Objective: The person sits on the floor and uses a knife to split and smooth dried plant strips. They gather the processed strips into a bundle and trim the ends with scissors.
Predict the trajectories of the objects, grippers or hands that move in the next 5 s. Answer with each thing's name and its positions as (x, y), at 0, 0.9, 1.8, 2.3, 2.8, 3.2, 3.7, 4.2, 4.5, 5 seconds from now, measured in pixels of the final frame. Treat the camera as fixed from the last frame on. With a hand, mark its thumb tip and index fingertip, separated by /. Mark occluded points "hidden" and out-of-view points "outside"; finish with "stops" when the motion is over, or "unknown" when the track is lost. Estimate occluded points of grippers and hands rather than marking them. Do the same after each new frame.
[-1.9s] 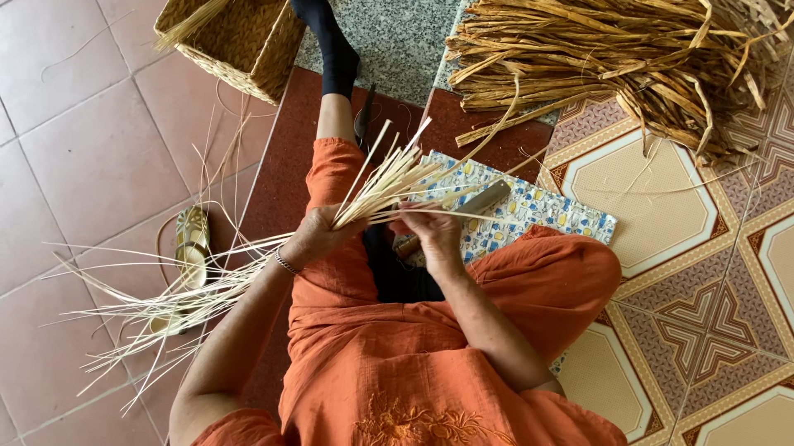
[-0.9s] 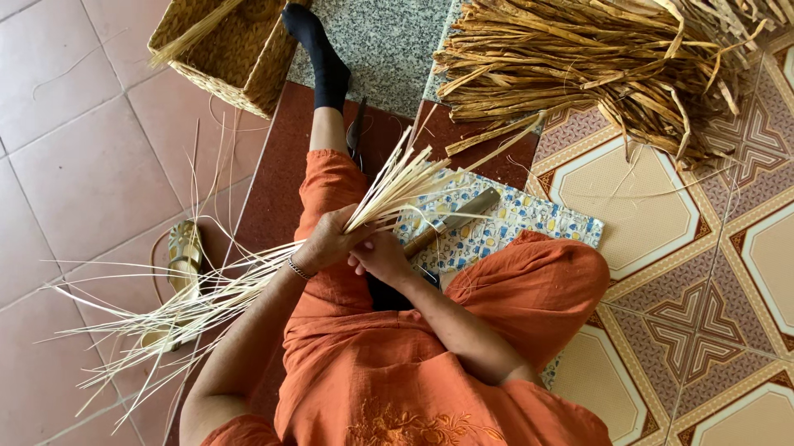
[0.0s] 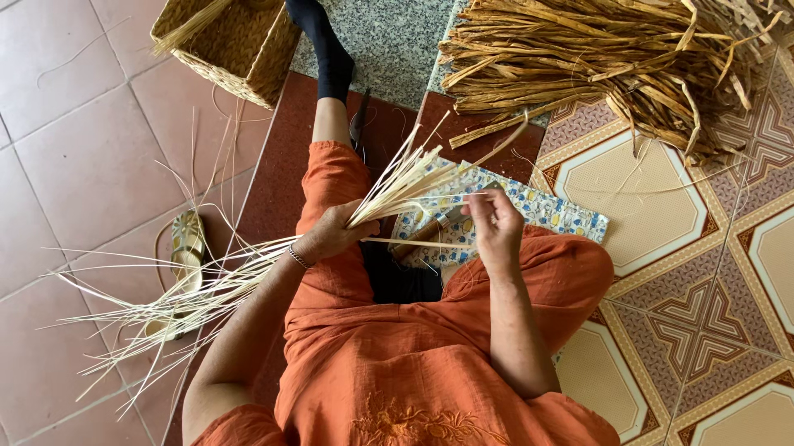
left hand: (376, 226)/(378, 217) (372, 229)/(376, 230) (372, 227)/(374, 228) (371, 231)/(373, 231) (371, 228)/(371, 222) (370, 224)/(374, 222) (370, 227)/(374, 226) (365, 225)/(369, 223) (359, 224)/(365, 220) (368, 229)/(372, 224)
right hand: (474, 196)/(469, 198) (519, 155)/(517, 156) (522, 161)/(526, 159) (491, 164)/(481, 165) (494, 180)/(497, 179) (475, 185)/(486, 177) (444, 197)/(449, 185) (579, 173)/(572, 177) (608, 194)/(643, 184) (497, 168)/(495, 167)

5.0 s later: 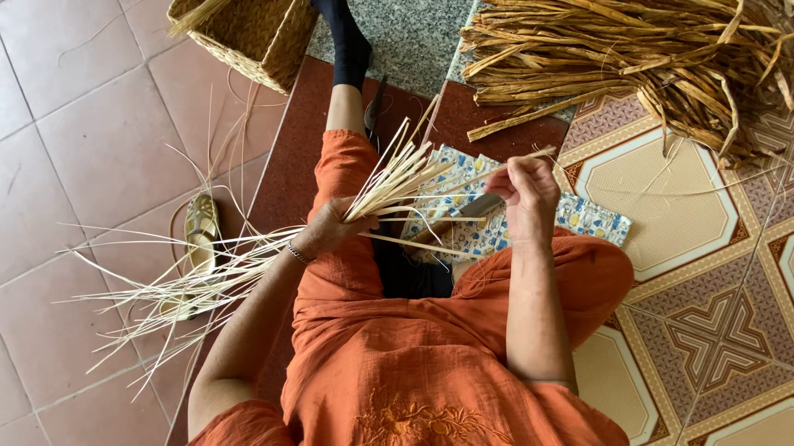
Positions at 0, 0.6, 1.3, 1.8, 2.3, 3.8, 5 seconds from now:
left hand: (375, 221)/(379, 216) (379, 215)/(384, 213) (377, 205)/(380, 201) (387, 223)/(382, 210) (387, 219)/(384, 199) (385, 215)/(384, 209) (383, 220)/(386, 210)
right hand: (512, 162)/(510, 162) (434, 195)/(444, 185) (420, 255)/(418, 226) (422, 208)/(420, 200) (569, 192)/(567, 123) (508, 168)/(462, 108) (492, 162)/(461, 111)

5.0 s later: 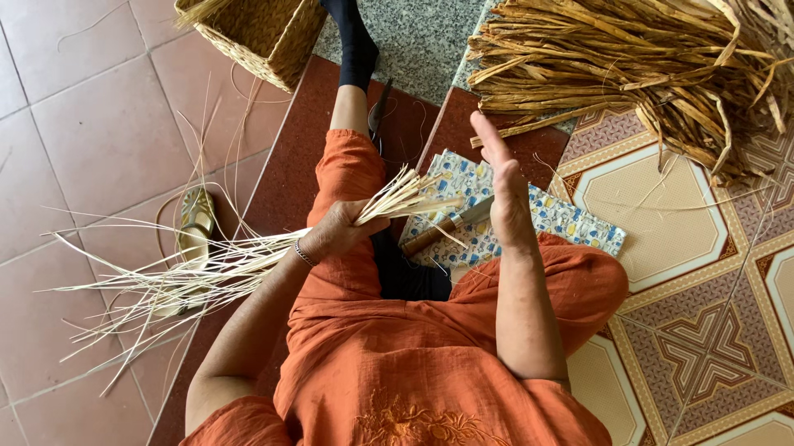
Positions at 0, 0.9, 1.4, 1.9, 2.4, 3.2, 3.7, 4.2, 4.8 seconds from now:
bundle of pale split plant strips: (283, 248) (292, 255) (277, 262) (269, 269) (270, 268) (271, 264) (274, 262) (283, 260) (282, 259)
left hand: (387, 224)/(389, 214) (415, 219)/(402, 201) (388, 175)/(410, 204) (388, 196)/(407, 215) (394, 197)/(401, 213) (401, 208)/(405, 211) (398, 203)/(405, 207) (407, 207)/(414, 207) (410, 221)/(418, 213)
right hand: (500, 171)/(470, 120) (442, 209)/(430, 177) (433, 214)/(432, 210) (415, 193)/(420, 182) (430, 199)/(437, 187) (463, 182)/(460, 187) (421, 303)/(415, 259) (425, 260)/(407, 259) (420, 215)/(389, 229)

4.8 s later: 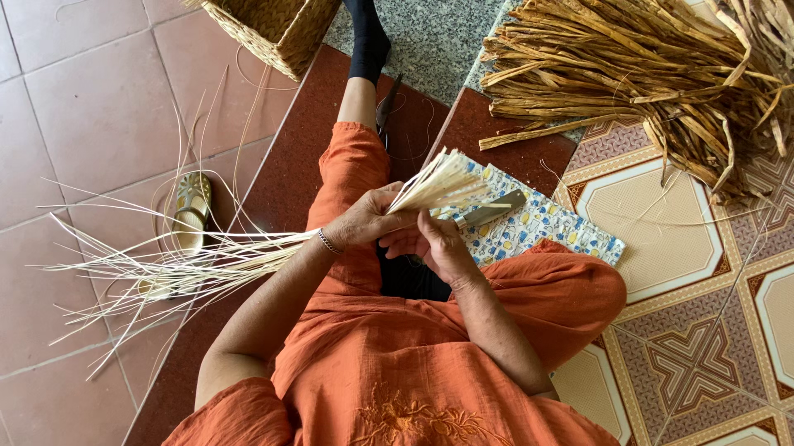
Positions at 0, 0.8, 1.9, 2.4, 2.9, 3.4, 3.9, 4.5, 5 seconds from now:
left hand: (417, 217)/(425, 210) (406, 203)/(408, 182) (424, 220)/(419, 187) (420, 221)/(417, 190) (416, 200)/(410, 195) (417, 203)/(410, 197) (428, 216)/(411, 197) (434, 213)/(419, 194) (428, 206)/(418, 199)
right hand: (428, 211)/(395, 224) (436, 236)/(436, 225) (479, 212)/(492, 208) (466, 199)/(472, 190) (464, 201)/(471, 189) (453, 207)/(456, 195) (458, 208)/(459, 206) (490, 195)/(500, 201) (495, 195)/(507, 192)

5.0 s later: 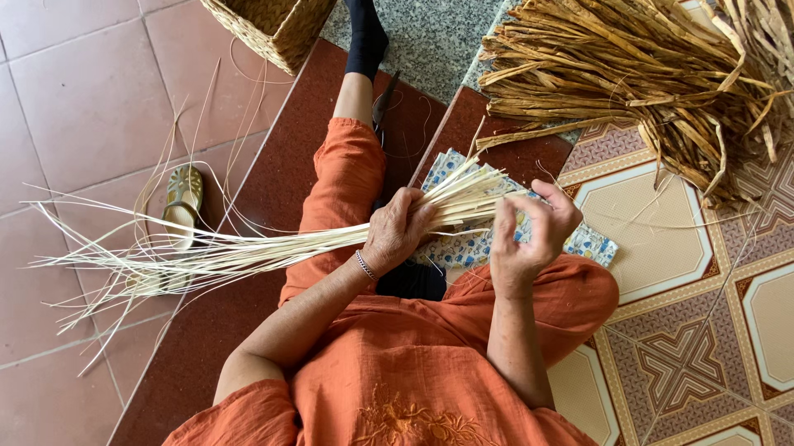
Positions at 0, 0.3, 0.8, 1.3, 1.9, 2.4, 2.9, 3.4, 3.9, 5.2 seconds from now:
bundle of pale split plant strips: (292, 248) (294, 247) (293, 249) (294, 248) (293, 249) (294, 249) (295, 247) (299, 246) (296, 248) (341, 223)
left hand: (430, 207)/(420, 200) (430, 206)/(419, 201) (429, 209)/(420, 201) (428, 204)/(418, 198) (429, 203)/(419, 197) (429, 202)/(419, 196) (434, 214)/(424, 197) (431, 238)/(431, 219) (433, 242)/(434, 217) (391, 267)/(394, 182)
right hand: (498, 197)/(511, 194) (484, 200)/(494, 194) (500, 193)/(502, 195) (471, 207)/(488, 207) (507, 203)/(520, 200) (453, 219)/(472, 221) (508, 209)/(510, 210) (596, 192)/(561, 134) (547, 190)/(498, 147) (525, 178)/(499, 198)

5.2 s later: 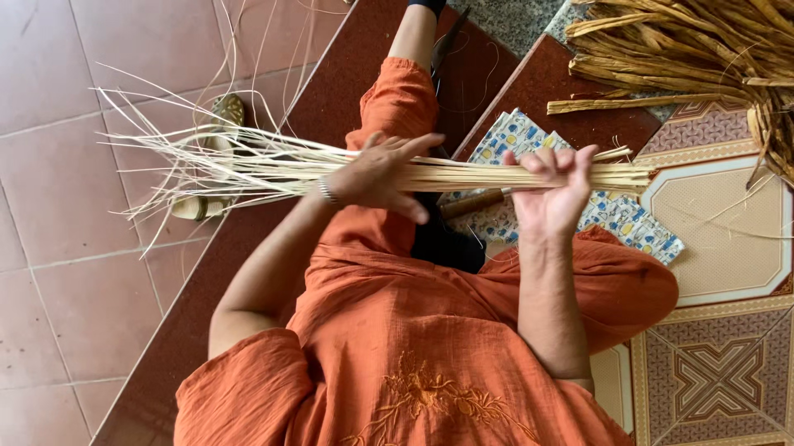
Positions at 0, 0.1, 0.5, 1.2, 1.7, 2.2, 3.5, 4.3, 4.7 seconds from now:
bundle of pale split plant strips: (378, 172) (389, 174) (426, 185) (363, 221) (432, 223) (388, 180) (410, 161) (397, 160) (382, 171)
single thin pale plant strip: (742, 232) (742, 232) (742, 232) (742, 232) (742, 232) (742, 232) (710, 229) outside (553, 125)
left hand: (425, 227)/(444, 133) (402, 216)/(420, 133) (391, 195)/(400, 150) (350, 223)/(346, 203) (423, 239)/(436, 166) (424, 179)/(404, 179) (418, 158)/(426, 161) (418, 152)/(428, 158) (447, 147)/(462, 135)
right hand: (596, 146)/(562, 166) (616, 142)/(582, 168) (687, 151)/(652, 186) (647, 168)/(611, 198) (600, 156)/(554, 186) (579, 189)/(611, 159) (712, 232)/(714, 237) (777, 203)/(780, 200) (548, 144)/(545, 143)

